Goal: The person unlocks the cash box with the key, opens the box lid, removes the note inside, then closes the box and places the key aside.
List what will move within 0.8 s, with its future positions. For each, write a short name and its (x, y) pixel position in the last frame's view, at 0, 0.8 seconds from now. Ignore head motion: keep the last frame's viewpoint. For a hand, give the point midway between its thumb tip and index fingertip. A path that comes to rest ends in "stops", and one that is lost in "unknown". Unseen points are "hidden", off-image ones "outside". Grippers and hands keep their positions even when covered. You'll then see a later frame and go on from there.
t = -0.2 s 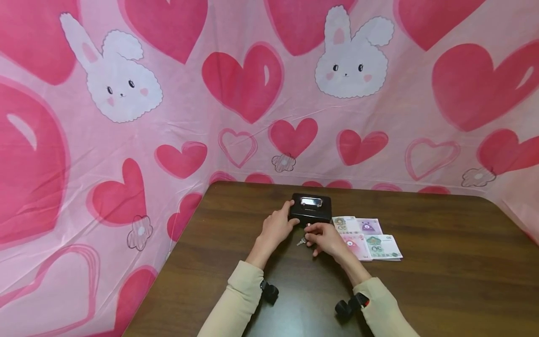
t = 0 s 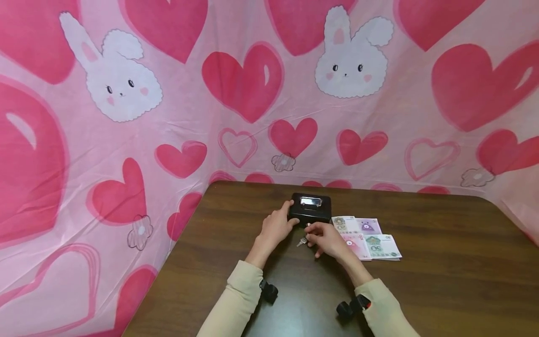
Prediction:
small silver keys on a ring: (303, 240) (306, 251)
right hand: (307, 237) (312, 251)

